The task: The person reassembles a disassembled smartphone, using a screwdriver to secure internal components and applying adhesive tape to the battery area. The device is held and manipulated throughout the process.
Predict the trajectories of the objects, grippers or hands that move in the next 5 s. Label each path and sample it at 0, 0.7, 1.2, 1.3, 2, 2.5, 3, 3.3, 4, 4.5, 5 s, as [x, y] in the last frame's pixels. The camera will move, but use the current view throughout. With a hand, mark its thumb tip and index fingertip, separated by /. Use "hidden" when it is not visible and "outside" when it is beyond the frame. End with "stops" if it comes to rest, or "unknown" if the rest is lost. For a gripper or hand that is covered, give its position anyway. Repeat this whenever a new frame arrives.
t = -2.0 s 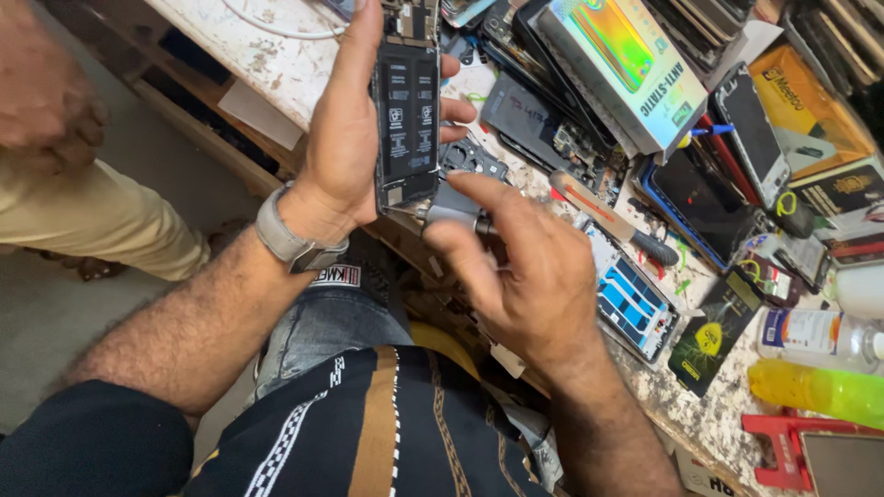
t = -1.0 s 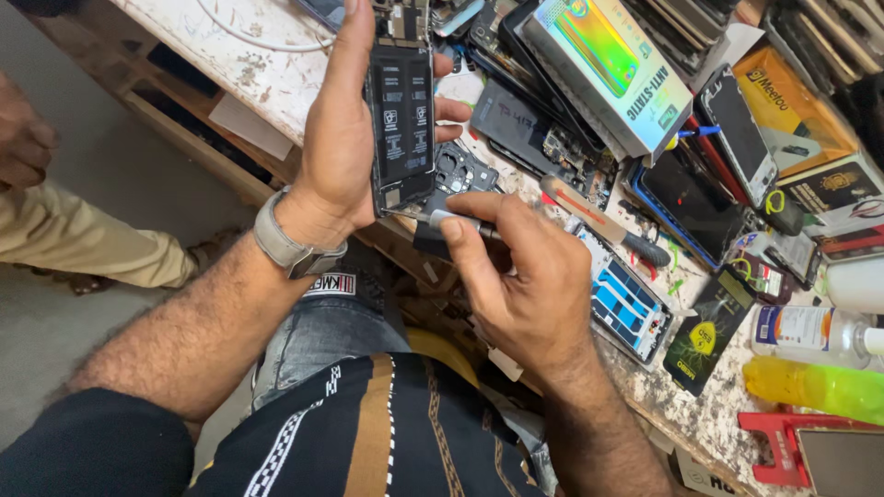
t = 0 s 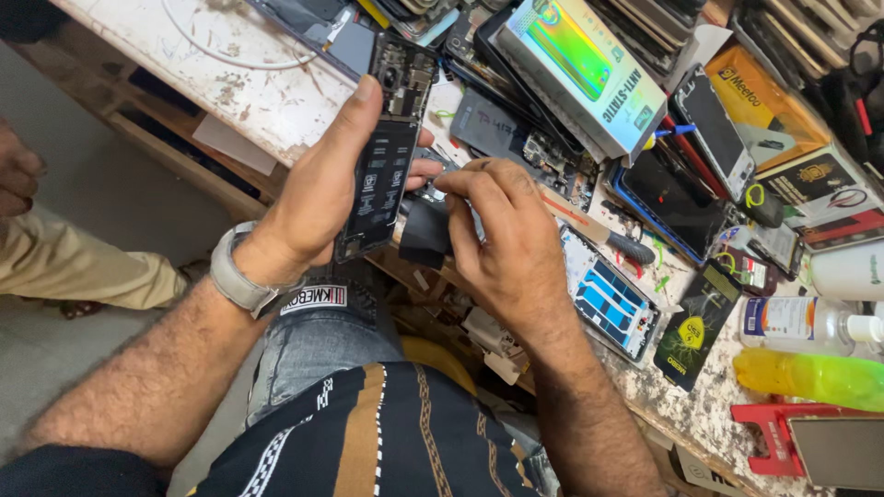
opened smartphone with exposed battery: [385, 149] [371, 126] [404, 132] [404, 133] [422, 159] [430, 165] [415, 152] [343, 130] [293, 106] [317, 99] [419, 166]
silver precision screwdriver: [442, 197] [622, 226] [542, 262] [541, 266] [537, 263] [534, 263] [531, 252] [562, 224] [483, 124] [484, 226] [588, 185]
black plastic bottom cover strip: [367, 240] [415, 230] [454, 238] [455, 238] [458, 256] [452, 259] [449, 252] [477, 225] hidden hidden hidden
left hand: [357, 86]/[421, 121] [268, 50]/[417, 80] [290, 69]/[451, 89] [284, 67]/[452, 95] [314, 105]/[472, 138] [331, 110]/[476, 134] [317, 91]/[471, 126] [228, 85]/[379, 84] [166, 63]/[328, 51] [190, 66]/[355, 33] [209, 139]/[398, 149]
right hand: [454, 201]/[448, 180] [638, 215]/[611, 212] [481, 251]/[498, 223] [481, 251]/[497, 221] [481, 250]/[490, 236] [479, 252]/[491, 245] [482, 251]/[488, 240] [510, 223]/[516, 211] [444, 136]/[451, 119] [430, 225]/[455, 175] [536, 183]/[535, 149]

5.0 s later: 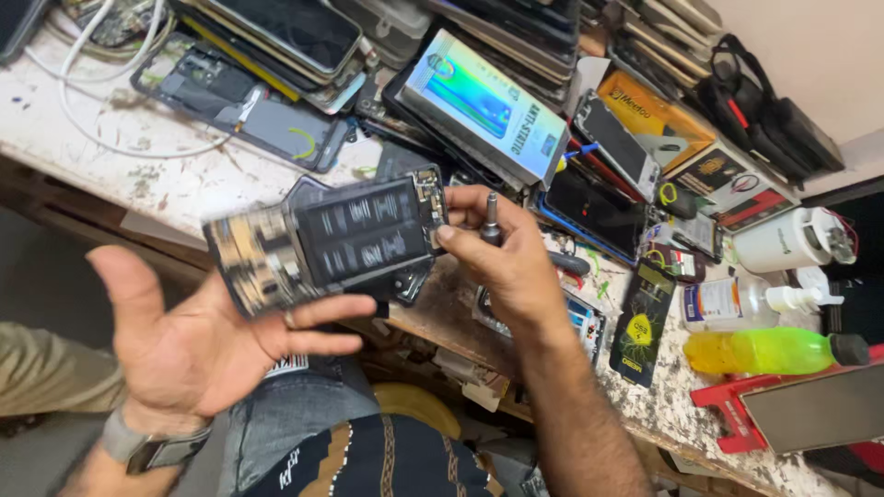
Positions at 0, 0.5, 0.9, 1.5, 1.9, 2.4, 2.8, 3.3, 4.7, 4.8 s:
opened smartphone with exposed battery: [329, 239] [346, 340] [359, 336] [328, 339] [332, 338] [344, 335] [366, 348] [376, 353] [401, 353] [398, 355]
silver precision screwdriver: [492, 226] [484, 265] [456, 244] [423, 219] [421, 221] [421, 229] stops
left hand: [102, 260]/[308, 226] [295, 267]/[394, 261] [307, 277]/[405, 298] [254, 264]/[373, 262] [266, 266]/[382, 266] [282, 269]/[391, 273] [331, 284]/[414, 294] [353, 298]/[410, 270] [387, 279]/[454, 319] [389, 283]/[449, 312]
right hand: [444, 234]/[441, 201] [436, 274]/[435, 227] [539, 479]/[552, 405] [420, 232]/[425, 206] [423, 236]/[425, 210] [415, 264]/[412, 251] [386, 282]/[393, 266] [397, 286]/[404, 275] [420, 271]/[421, 253] [416, 273]/[420, 259]

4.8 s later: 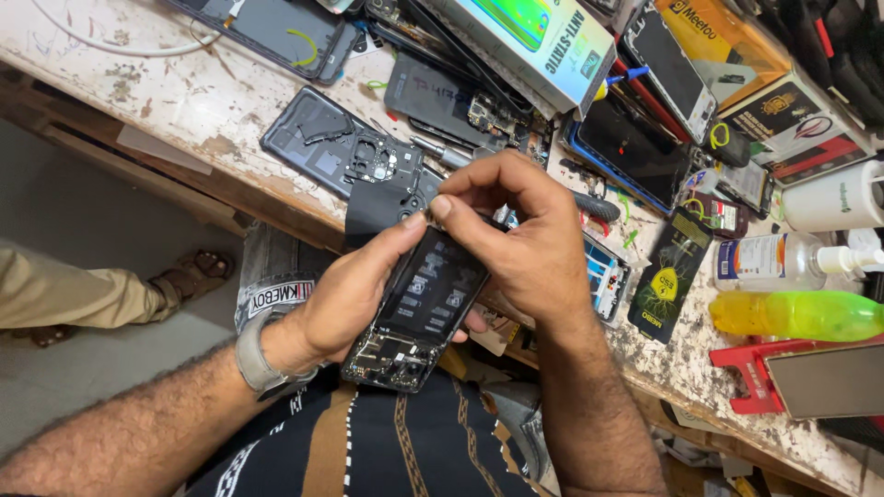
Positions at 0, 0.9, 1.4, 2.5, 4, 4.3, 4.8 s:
left hand: [410, 216]/[476, 252] [399, 212]/[465, 247] [385, 204]/[461, 235] [398, 213]/[476, 243] [410, 212]/[475, 259] [409, 203]/[475, 264] [433, 205]/[474, 287]
right hand: [443, 205]/[448, 190] [474, 223]/[469, 201] [456, 239]/[462, 221] [445, 246]/[460, 225] [467, 242]/[481, 225] [471, 239]/[488, 224] [492, 251]/[494, 231]

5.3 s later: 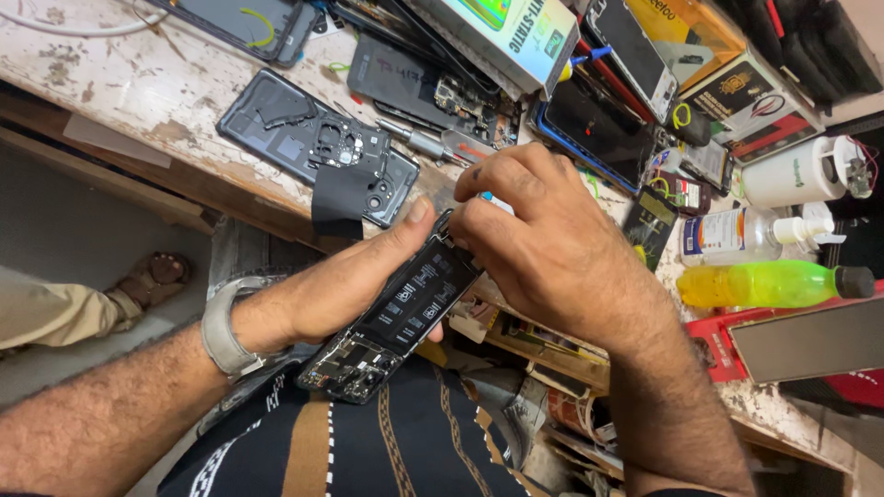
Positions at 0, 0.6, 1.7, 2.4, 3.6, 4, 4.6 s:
opened smartphone with exposed battery: [401, 309] [399, 309] [403, 303] [402, 309] [403, 337] [484, 347] [486, 360]
brown keychain with ejector pin: hidden hidden hidden hidden hidden [460, 417] [464, 386]
left hand: [413, 204]/[452, 291] [399, 193]/[463, 266] [406, 189]/[463, 252] [414, 206]/[457, 285] [418, 281]/[445, 284] [496, 331]/[485, 328] [498, 355]/[494, 346]
right hand: [465, 242]/[468, 228] [470, 243]/[482, 223] [464, 245]/[465, 221] [465, 248]/[472, 229] [528, 359]/[534, 349] [465, 439]/[464, 421] [471, 404]/[477, 388]

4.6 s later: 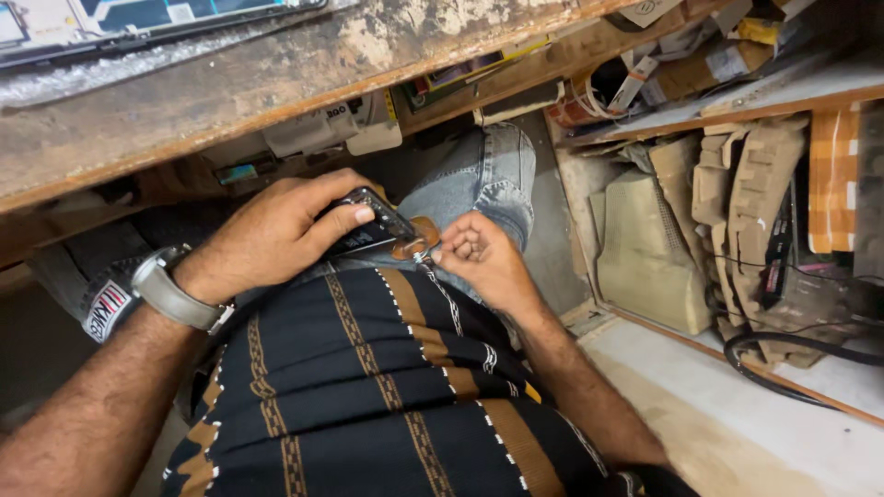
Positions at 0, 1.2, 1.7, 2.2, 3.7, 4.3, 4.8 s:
opened smartphone with exposed battery: [366, 228] [370, 263] [400, 276] [427, 281] [377, 316] outside outside
brown keychain with ejector pin: [418, 244] [426, 258] [437, 268] [459, 268] [452, 316] hidden hidden
left hand: [370, 215]/[377, 198] [367, 267]/[380, 255] [406, 280]/[413, 271] [441, 285]/[446, 270] [401, 305]/[401, 280] unknown
right hand: [436, 258]/[437, 235] [453, 276]/[456, 268] [454, 287]/[458, 279] [465, 288]/[471, 284] [463, 299]/[470, 270] outside unknown

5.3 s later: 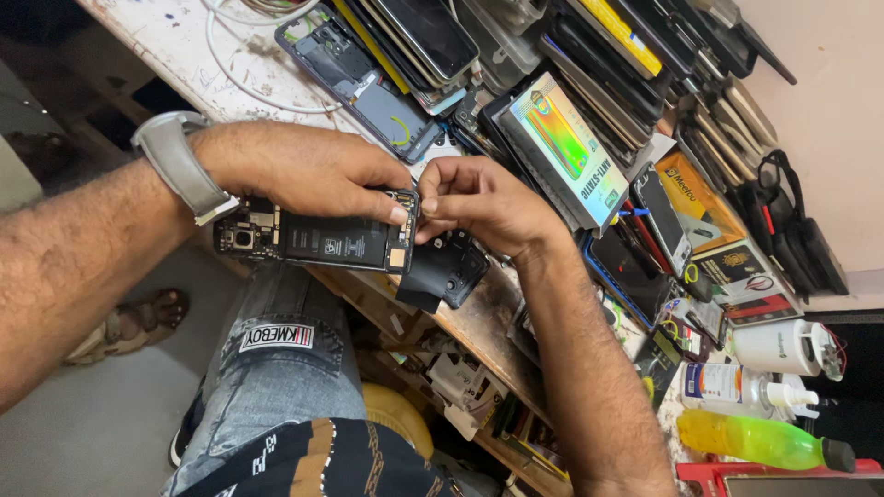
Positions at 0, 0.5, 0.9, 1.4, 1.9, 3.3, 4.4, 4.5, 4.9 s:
opened smartphone with exposed battery: [315, 232] [317, 212] [299, 221] [321, 272] [426, 402] [436, 432] [438, 429] [436, 429] [448, 430]
small SIM card tray: [418, 207] [422, 186] [420, 185] [397, 207] stops
left hand: [400, 223]/[416, 213] [408, 197]/[397, 186] [385, 197]/[382, 186] [367, 221]/[361, 222] [439, 346]/[451, 346] [458, 382]/[461, 378] [451, 394]/[455, 381] [452, 395]/[454, 382] [460, 401]/[462, 382]
right hand: [428, 202]/[427, 202] [436, 178]/[430, 170] [430, 192]/[434, 177] [455, 215]/[460, 202] [475, 367]/[475, 340] [483, 401]/[486, 385] [492, 409]/[496, 398] [491, 405]/[492, 390] [492, 416]/[486, 405]

